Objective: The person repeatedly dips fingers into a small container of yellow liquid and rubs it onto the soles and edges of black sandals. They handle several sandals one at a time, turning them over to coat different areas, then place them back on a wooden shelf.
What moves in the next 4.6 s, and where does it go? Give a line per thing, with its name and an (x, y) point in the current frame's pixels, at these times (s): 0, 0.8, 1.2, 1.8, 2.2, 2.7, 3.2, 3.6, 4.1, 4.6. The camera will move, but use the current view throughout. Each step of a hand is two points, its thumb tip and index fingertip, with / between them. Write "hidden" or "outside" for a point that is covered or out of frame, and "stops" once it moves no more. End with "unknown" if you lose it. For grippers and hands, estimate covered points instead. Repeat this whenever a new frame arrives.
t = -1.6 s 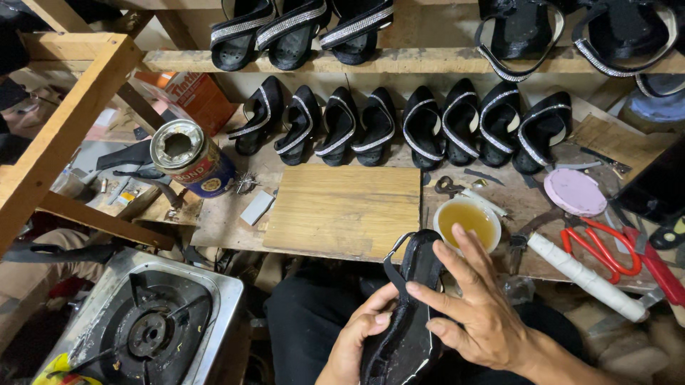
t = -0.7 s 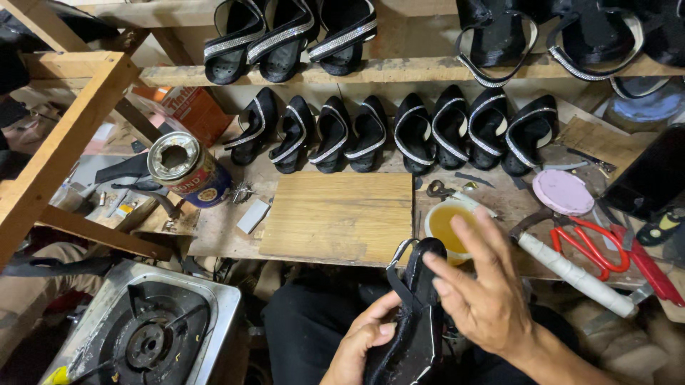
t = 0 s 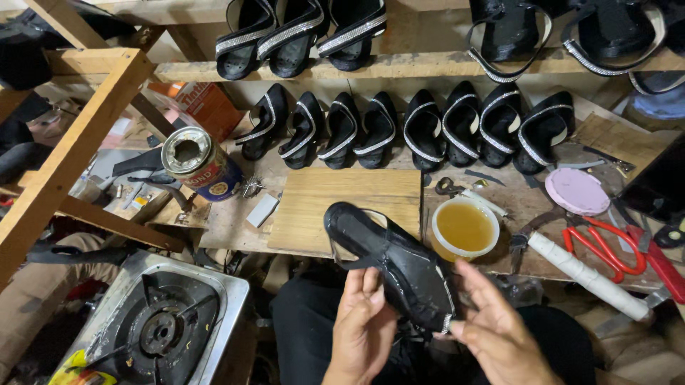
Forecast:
black sandal with rhinestone strap: (392, 265) (412, 321) (391, 295) (398, 282) (399, 267) (406, 267) (401, 267) (383, 264) (386, 262) (403, 262)
left hand: (378, 297)/(375, 265) (367, 330)/(409, 308) (363, 293)/(376, 283) (370, 280)/(385, 266) (371, 268)/(387, 253) (378, 267)/(392, 252) (372, 267)/(388, 253) (355, 265)/(369, 252) (354, 260)/(370, 246) (370, 257)/(386, 246)
right hand: (458, 328)/(456, 268) (465, 260)/(450, 212) (455, 254)/(467, 220) (466, 261)/(470, 257) (442, 305)/(429, 284) (415, 316)/(402, 288) (420, 350)/(402, 327) (462, 254)/(474, 224) (476, 246)/(483, 238) (406, 355)/(388, 317)

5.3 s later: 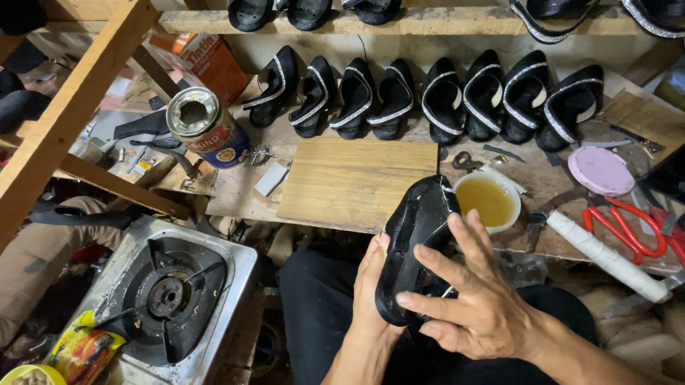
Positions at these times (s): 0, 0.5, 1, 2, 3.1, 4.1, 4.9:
black sandal with rhinestone strap: (415, 248) (414, 248) (396, 258) (403, 286) (402, 263) (410, 270) (416, 197)
left hand: (382, 235)/(402, 226) (377, 237)/(397, 229) (363, 254)/(378, 250) (367, 293)/(383, 278) (373, 256)/(385, 249) (380, 271)/(387, 268) (384, 212)/(392, 194)
right hand: (422, 334)/(402, 308) (419, 348)/(399, 327) (455, 290)/(446, 265) (448, 263)/(426, 232) (416, 300)/(405, 258) (453, 241)/(441, 215) (464, 287)/(470, 220)

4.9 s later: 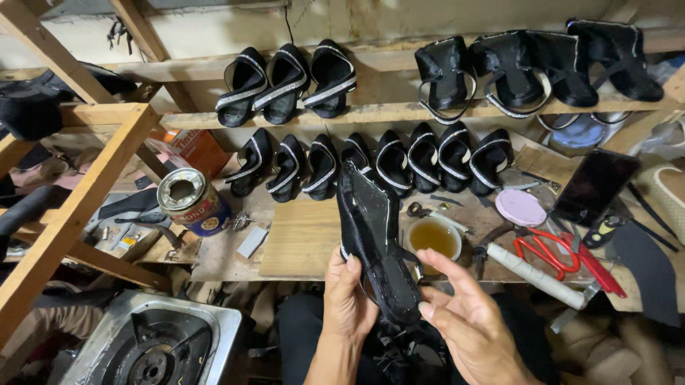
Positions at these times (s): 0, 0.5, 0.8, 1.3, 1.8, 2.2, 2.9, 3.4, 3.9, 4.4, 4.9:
black sandal with rhinestone strap: (377, 242) (394, 153) (391, 55) (387, 74) stops
black sandal with rhinestone strap: (331, 80) (331, 80) (331, 80) (331, 80) (331, 80) (331, 80) (331, 80) (331, 80) (331, 80) (331, 80) (319, 69)
left hand: (353, 258)/(359, 242) (338, 230)/(357, 225) (351, 229)/(357, 228) (355, 237)/(361, 234) (355, 241)/(361, 238) (354, 241)/(360, 237) (382, 158)/(388, 145) (440, 145)/(428, 120) (385, 137)/(363, 109) (360, 132)/(346, 104) (323, 85)/(320, 94)
right hand: (427, 315)/(425, 257) (449, 227)/(452, 173) (424, 104)/(428, 62) (407, 93)/(407, 68) (409, 103)/(409, 75) (434, 202)/(433, 170) (461, 192)/(465, 166) (467, 227)/(465, 199) (446, 263)/(443, 239) (452, 275)/(450, 247) (422, 281)/(421, 257)

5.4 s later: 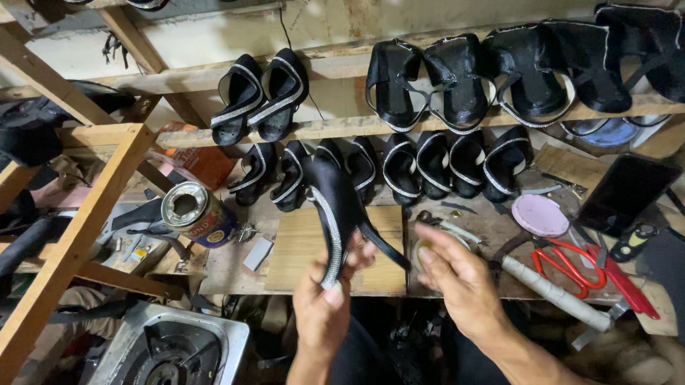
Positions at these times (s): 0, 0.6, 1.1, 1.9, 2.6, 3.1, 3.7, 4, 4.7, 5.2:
black sandal with rhinestone strap: (340, 219) (351, 294) (363, 294) (355, 302) (391, 315) (400, 322) (402, 330) (365, 310) (383, 320) (383, 325)
left hand: (338, 288)/(341, 267) (391, 346)/(393, 328) (321, 314)/(326, 258) (336, 295)/(328, 266) (355, 284)/(368, 260) (369, 287)/(381, 263) (371, 304)/(381, 273) (330, 282)/(365, 271) (348, 285)/(374, 260) (349, 286)/(374, 262)
right hand: (424, 265)/(416, 230) (421, 266)/(399, 241) (407, 341)/(399, 291) (432, 291)/(444, 260) (421, 357)/(390, 320) (417, 366)/(390, 330) (426, 323)/(403, 302) (429, 277)/(436, 245) (455, 268)/(458, 279) (450, 276)/(462, 281)

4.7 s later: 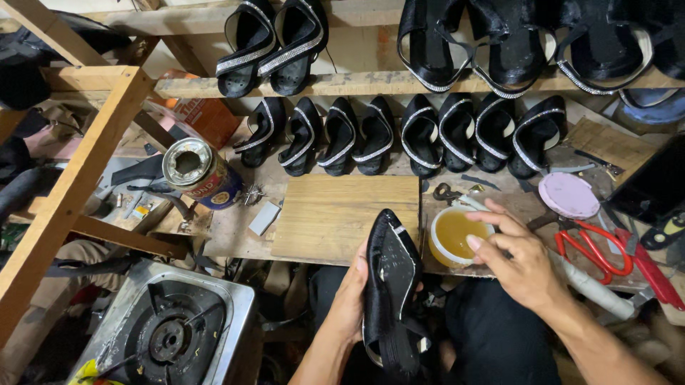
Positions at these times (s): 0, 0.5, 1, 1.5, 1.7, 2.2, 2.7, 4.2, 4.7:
black sandal with rhinestone strap: (393, 294) (392, 298) (410, 306) (413, 315) (410, 314) (389, 301) (410, 305) (412, 314) (410, 306)
left hand: (359, 257)/(386, 232) (359, 258)/(385, 234) (382, 270)/(407, 238) (390, 287)/(417, 251) (381, 291)/(411, 253) (361, 280)/(380, 246) (384, 293)/(407, 248) (400, 310)/(413, 263) (394, 293)/(411, 249)
right hand: (471, 246)/(471, 257) (464, 253)/(476, 259) (420, 317)/(404, 274) (430, 313)/(410, 289) (433, 310)/(413, 286) (453, 258)/(465, 234) (437, 314)/(421, 263) (435, 272)/(426, 248) (432, 274)/(421, 246)

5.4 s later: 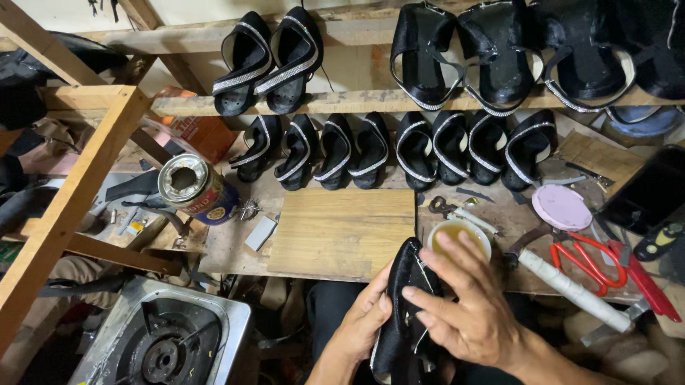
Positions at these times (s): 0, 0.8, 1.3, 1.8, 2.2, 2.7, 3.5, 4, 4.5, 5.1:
black sandal with rhinestone strap: (406, 317) (357, 289) (377, 318) (376, 316) (382, 316) (396, 318) (380, 324) (382, 321) (398, 323) (400, 326)
left hand: (386, 300)/(407, 258) (285, 293)/(347, 260) (348, 308)/(371, 313) (352, 302)/(372, 295) (362, 302)/(386, 281) (382, 315)/(401, 284) (362, 312)/(388, 288) (362, 307)/(389, 286) (377, 316)/(404, 289) (381, 320)/(409, 293)
right hand: (422, 308)/(406, 284) (447, 305)/(450, 245) (432, 266)/(428, 230) (454, 274)/(461, 246) (464, 275)/(475, 275) (416, 329)/(407, 283) (446, 274)/(447, 252) (466, 271)/(472, 273) (426, 302)/(418, 263) (431, 292)/(421, 268)

